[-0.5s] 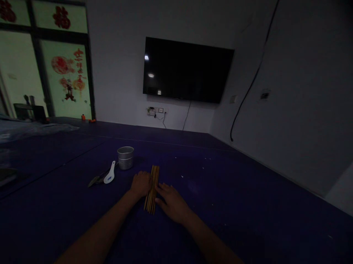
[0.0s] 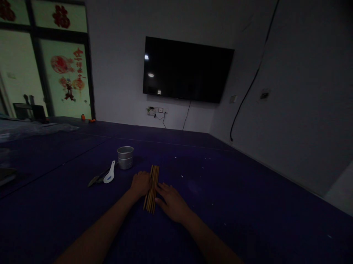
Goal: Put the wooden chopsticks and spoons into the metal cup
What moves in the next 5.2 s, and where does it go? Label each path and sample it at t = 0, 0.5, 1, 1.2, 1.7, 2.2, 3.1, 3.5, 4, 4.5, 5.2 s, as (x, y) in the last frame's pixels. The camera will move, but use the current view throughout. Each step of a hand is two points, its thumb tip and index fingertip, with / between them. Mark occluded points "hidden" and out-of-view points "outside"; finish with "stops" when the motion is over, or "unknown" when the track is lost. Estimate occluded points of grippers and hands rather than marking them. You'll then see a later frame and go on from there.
right hand: (155, 200)/(154, 187) (154, 198)/(152, 188) (152, 198)/(149, 193) (150, 200)/(147, 194) (150, 199)/(147, 193) (151, 197)/(147, 193) (153, 199)/(153, 185) (153, 199)/(153, 186) (153, 199)/(154, 186) (153, 199)/(153, 185) (156, 194)/(157, 181)

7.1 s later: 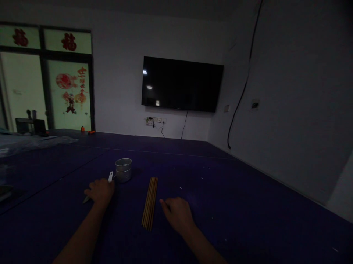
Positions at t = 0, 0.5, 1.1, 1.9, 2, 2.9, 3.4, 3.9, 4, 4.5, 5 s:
white ceramic soup spoon: (109, 183) (136, 179) (158, 188) (165, 202) (165, 202) (161, 204) stops
left hand: (112, 182)/(105, 185) (139, 175)/(136, 174) (160, 189)/(161, 187) (157, 197)/(149, 192) (157, 197)/(150, 193) (156, 196)/(151, 198) (156, 195)/(150, 198) (156, 194)/(151, 198) (155, 190)/(149, 195) (114, 182)/(113, 183) (101, 187)/(104, 187)
right hand: (162, 200)/(166, 212) (163, 199)/(162, 201) (160, 201)/(158, 191) (163, 200)/(161, 208) (163, 200)/(161, 208) (163, 202)/(161, 209) (161, 207)/(160, 206) (159, 206)/(159, 204) (160, 203)/(159, 203) (164, 197)/(162, 197) (164, 198)/(162, 198)

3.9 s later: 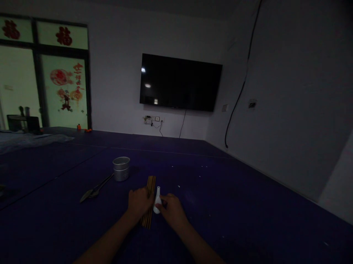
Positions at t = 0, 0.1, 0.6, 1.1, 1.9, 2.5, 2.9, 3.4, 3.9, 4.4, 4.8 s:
long metal spoon: (96, 188) (96, 188) (96, 188) (95, 188) (125, 169) (172, 188) (178, 187) (167, 184) (170, 193) (168, 197) (169, 197)
left hand: (154, 192)/(148, 197) (153, 189)/(147, 193) (111, 181)/(110, 182) (98, 186)/(101, 186) (126, 173)/(130, 166) (161, 195)/(167, 187) (165, 201)/(163, 193) (162, 197)/(161, 197) (154, 192)/(154, 193) (160, 210)/(161, 191) (158, 210)/(161, 193)
right hand: (157, 205)/(157, 202) (158, 202)/(157, 202) (162, 195)/(160, 196) (162, 196)/(160, 196) (161, 194)/(158, 194) (176, 183)/(168, 188) (186, 179)/(178, 183) (166, 187)/(163, 192) (169, 191)/(168, 201) (165, 202)/(165, 205) (167, 202)/(165, 204)

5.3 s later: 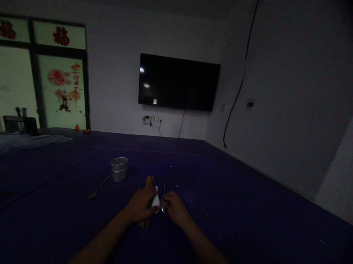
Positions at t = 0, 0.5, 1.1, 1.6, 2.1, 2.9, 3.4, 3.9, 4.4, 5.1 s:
long metal spoon: (100, 186) (100, 186) (100, 186) (100, 186) (100, 186) (135, 183) (158, 181) (169, 184) (170, 183) (176, 189)
left hand: (158, 210)/(159, 193) (156, 198)/(158, 191) (156, 195)/(155, 199) (156, 196)/(156, 199) (131, 180)/(127, 184) unknown
right hand: (166, 204)/(161, 204) (167, 201)/(160, 202) (169, 202)/(160, 202) (168, 202)/(159, 201) (166, 200)/(160, 198) (166, 194)/(161, 191) (163, 191)/(157, 190) (168, 185)/(163, 191) (167, 186)/(164, 185) (174, 193)/(171, 195)

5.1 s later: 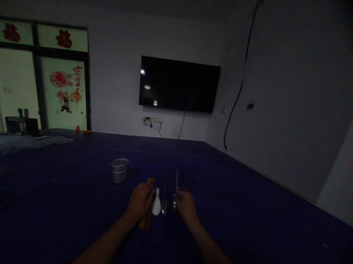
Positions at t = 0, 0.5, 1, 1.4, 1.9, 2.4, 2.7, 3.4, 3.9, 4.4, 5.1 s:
long metal spoon: (176, 191) (173, 197) (172, 198) (171, 198) stops
metal cup: (120, 170) (120, 170) (120, 170) (120, 170) (120, 170) (120, 170) (120, 170) (135, 170) (175, 183) (188, 185) (186, 185)
left hand: (155, 191)/(154, 194) (155, 192)/(155, 197) (154, 192)/(154, 197) (154, 192)/(154, 197) (154, 192)/(154, 197) (146, 185)/(148, 185) (128, 177)/(128, 165) (136, 178)/(139, 176) (162, 198)/(165, 187) (147, 189)/(146, 191) (146, 192)/(145, 189)
right hand: (175, 195)/(171, 197) (172, 198)/(169, 200) (172, 198)/(169, 203) (172, 198)/(169, 202) (172, 198)/(168, 201) (171, 195)/(169, 195) (171, 190)/(170, 196) (168, 191)/(168, 186) (171, 190)/(184, 173) (180, 185)/(195, 176) (178, 186)/(198, 176)

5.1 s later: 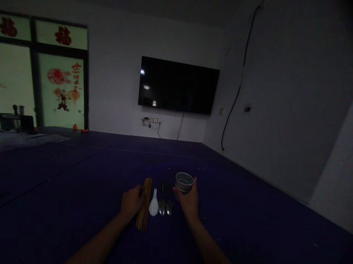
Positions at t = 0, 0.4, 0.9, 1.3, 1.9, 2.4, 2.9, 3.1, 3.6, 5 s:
right hand: (176, 187)/(196, 177) (179, 183)/(189, 173) (160, 199)/(161, 207) stops

